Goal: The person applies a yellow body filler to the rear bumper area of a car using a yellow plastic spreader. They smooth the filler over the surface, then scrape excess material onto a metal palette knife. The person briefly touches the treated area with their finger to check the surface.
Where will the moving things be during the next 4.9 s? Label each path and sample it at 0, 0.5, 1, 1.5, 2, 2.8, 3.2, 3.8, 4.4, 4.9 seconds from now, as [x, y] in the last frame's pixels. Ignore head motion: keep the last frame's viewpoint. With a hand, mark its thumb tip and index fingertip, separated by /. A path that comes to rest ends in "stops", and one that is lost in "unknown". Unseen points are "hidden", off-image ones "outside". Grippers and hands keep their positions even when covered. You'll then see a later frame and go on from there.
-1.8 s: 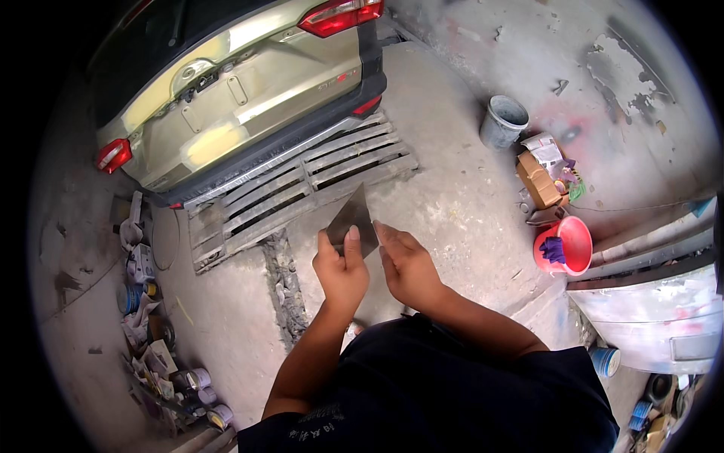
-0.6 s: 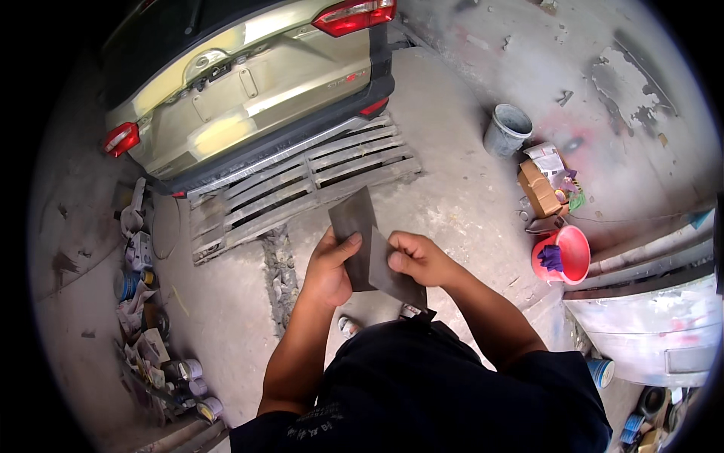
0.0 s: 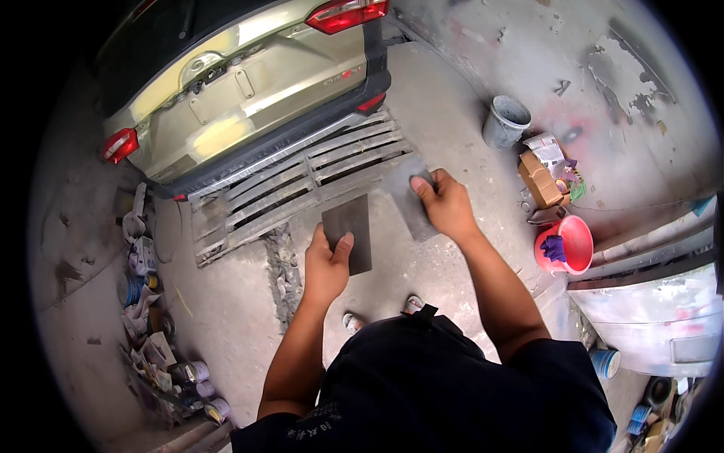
dark metal scraper blade: [347, 234] [356, 275] [357, 277] [355, 285] [357, 279] [359, 232] [360, 212] [350, 129] [363, 104] [365, 104]
grey metal scraper blade: [412, 198] [402, 258] [402, 262] [394, 249] [394, 228] [414, 235] [402, 182] [369, 122] [381, 118] [372, 108]
left hand: [347, 234]/[340, 223] [360, 232]/[361, 233] [368, 239]/[369, 243] [365, 252]/[367, 254] [357, 240]/[360, 252] [378, 217]/[380, 226] [365, 179]/[368, 186] [348, 124]/[345, 128] [354, 102]/[350, 105] [354, 105]/[357, 107]
right hand: [413, 192]/[429, 199] [400, 256]/[412, 242] [391, 260]/[405, 247] [388, 242]/[402, 236] [397, 216]/[405, 223] [417, 227]/[422, 227] [405, 175]/[409, 179] [376, 129]/[370, 117] [380, 114]/[385, 113] [370, 102]/[374, 106]

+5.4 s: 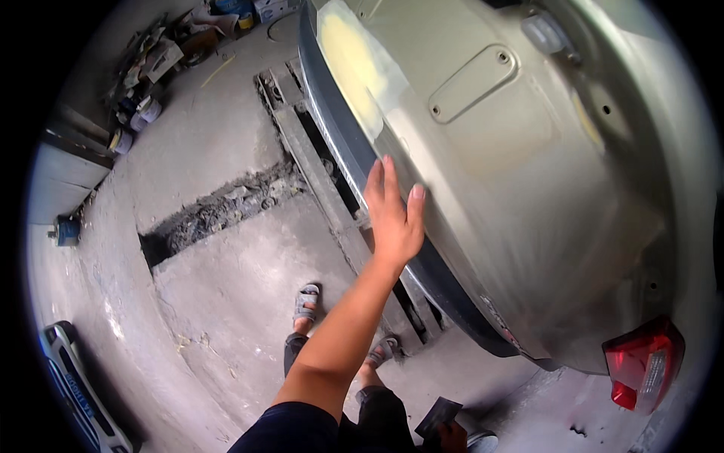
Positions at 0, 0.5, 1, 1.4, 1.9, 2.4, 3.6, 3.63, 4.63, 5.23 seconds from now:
dark metal scraper blade: [438, 419] [437, 420] [439, 419] [437, 419] [437, 415] [457, 403] [474, 400] [475, 400] [469, 366] outside
grey metal scraper blade: [438, 421] [437, 422] [439, 421] [437, 421] [437, 416] [457, 405] [474, 402] [475, 401] [468, 376] outside
left hand: [421, 193]/[389, 161] [435, 185]/[408, 150] [425, 169]/[402, 139] [428, 180]/[407, 149] [420, 225]/[406, 194] [347, 333]/[352, 323] [394, 76]/[387, 55] [394, 77]/[388, 55] [300, 195]/outside unknown
right hand: [439, 425]/[443, 428] [438, 426]/[445, 432] [439, 425]/[445, 431] [440, 426]/[442, 423] [439, 425]/[440, 420] [455, 411]/[460, 414] [477, 409]/[470, 406] [477, 410]/[470, 406] [471, 379]/[480, 383] unknown

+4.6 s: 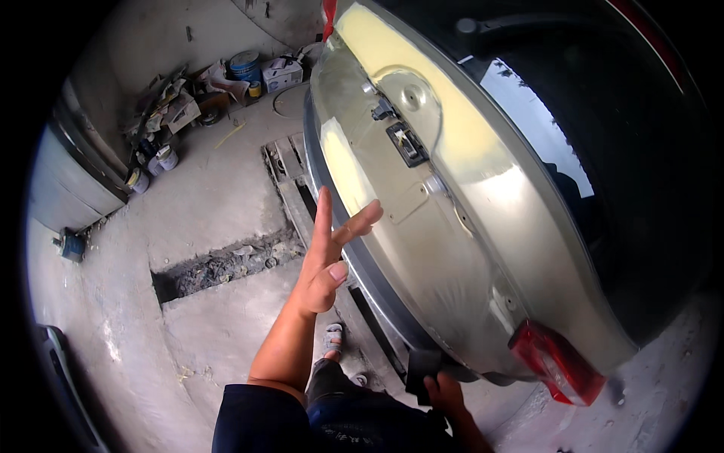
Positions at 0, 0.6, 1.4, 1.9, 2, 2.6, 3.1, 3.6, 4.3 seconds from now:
dark metal scraper blade: [423, 373] [455, 436] outside [416, 446] [433, 443] [433, 438] [411, 436] [397, 443] [364, 381]
grey metal scraper blade: [423, 379] [454, 443] outside outside [430, 450] [431, 446] [411, 441] [398, 448] [366, 387]
left hand: [345, 269]/[320, 185] [413, 448]/[412, 443] outside outside outside/[325, 449] outside/[308, 438] [377, 449]/[379, 434] [375, 440]/[364, 437] [278, 351]/[275, 358]
right hand: [425, 380]/[434, 386] [471, 446]/[480, 437] outside outside/[439, 446] outside/[453, 448] [446, 448]/[457, 444] [426, 444]/[440, 439] [410, 451]/[428, 441] [372, 388]/[384, 386]

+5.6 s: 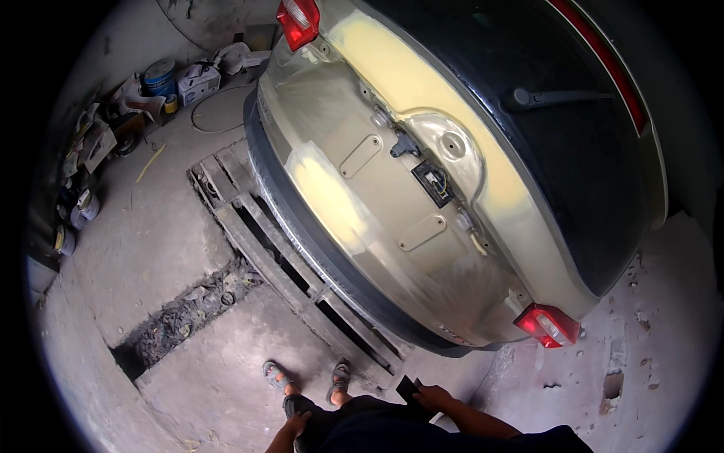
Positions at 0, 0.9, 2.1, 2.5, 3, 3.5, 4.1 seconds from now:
dark metal scraper blade: [411, 393] [406, 401] hidden hidden hidden hidden [241, 362]
grey metal scraper blade: [413, 396] [410, 402] hidden hidden hidden hidden [246, 367]
left hand: [312, 412]/[302, 411] [288, 390]/[293, 387] [356, 425]/[344, 421] [368, 429]/[353, 422] [369, 429]/[355, 424] [338, 414]/[341, 402] [237, 379]/[222, 362]
right hand: [414, 396]/[421, 395] [411, 406]/[420, 405] [427, 395]/[422, 394] [438, 398]/[432, 398] [433, 404]/[428, 403] [380, 391]/[388, 388] [248, 371]/[263, 359]

